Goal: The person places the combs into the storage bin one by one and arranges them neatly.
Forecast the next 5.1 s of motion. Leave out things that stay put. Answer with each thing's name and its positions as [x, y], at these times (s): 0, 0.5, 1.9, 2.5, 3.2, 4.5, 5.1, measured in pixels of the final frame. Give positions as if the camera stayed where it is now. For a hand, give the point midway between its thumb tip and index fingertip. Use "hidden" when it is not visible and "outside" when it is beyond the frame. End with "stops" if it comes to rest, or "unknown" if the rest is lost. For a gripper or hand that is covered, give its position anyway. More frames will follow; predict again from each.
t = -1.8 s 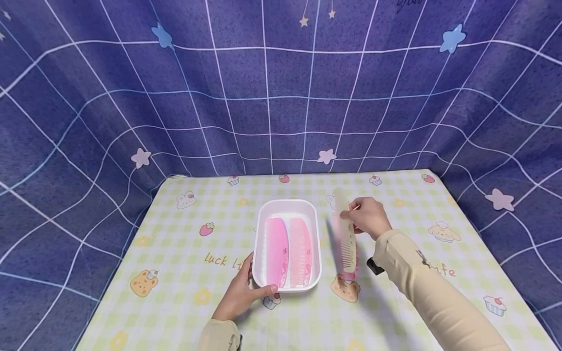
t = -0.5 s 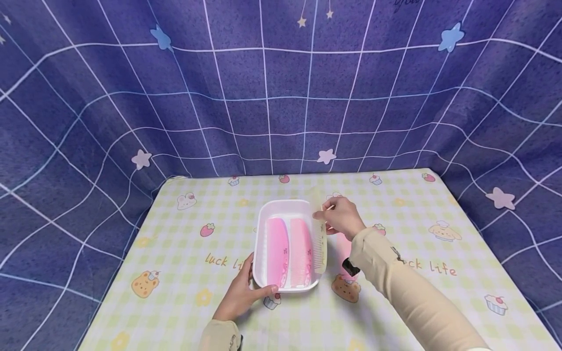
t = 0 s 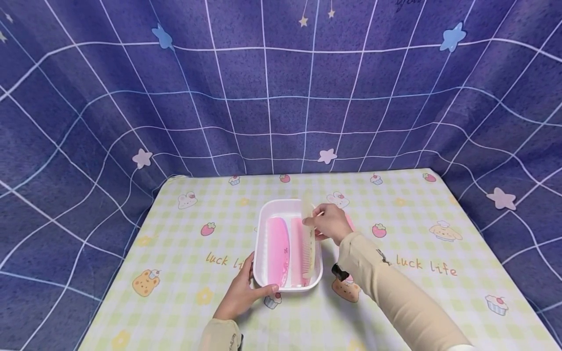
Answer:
pale yellow translucent comb: [308, 238] [304, 243] [296, 247] [301, 252] stops
right hand: [302, 220] [297, 228] [291, 235] [293, 234] [297, 223] [342, 222] [343, 234]

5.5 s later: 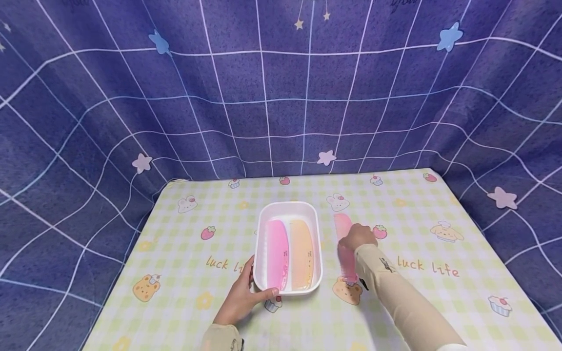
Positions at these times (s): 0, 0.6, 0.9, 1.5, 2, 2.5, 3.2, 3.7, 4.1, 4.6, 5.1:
pink translucent comb: [347, 249] [346, 248] [347, 248] [347, 248] [347, 246] [340, 236] [319, 232] [303, 235] [294, 238] [284, 243] [276, 248]
right hand: [342, 242] [344, 237] [344, 237] [342, 238] [340, 231] [331, 220] [312, 214] [296, 219] [288, 223] [279, 227] [271, 232]

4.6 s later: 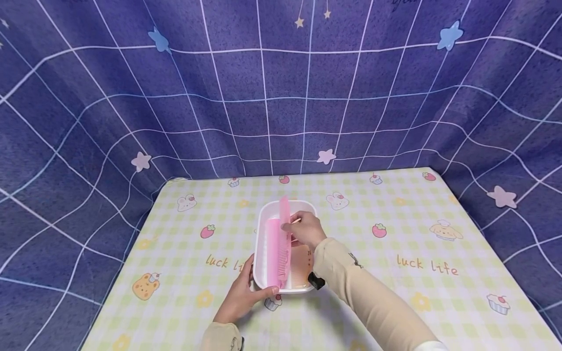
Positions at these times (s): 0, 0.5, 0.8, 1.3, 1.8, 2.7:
pink translucent comb: [284, 242] [276, 247] [274, 248] [274, 252] stops
right hand: [279, 225] [271, 231] [269, 236] [272, 240] [275, 240] [275, 232]

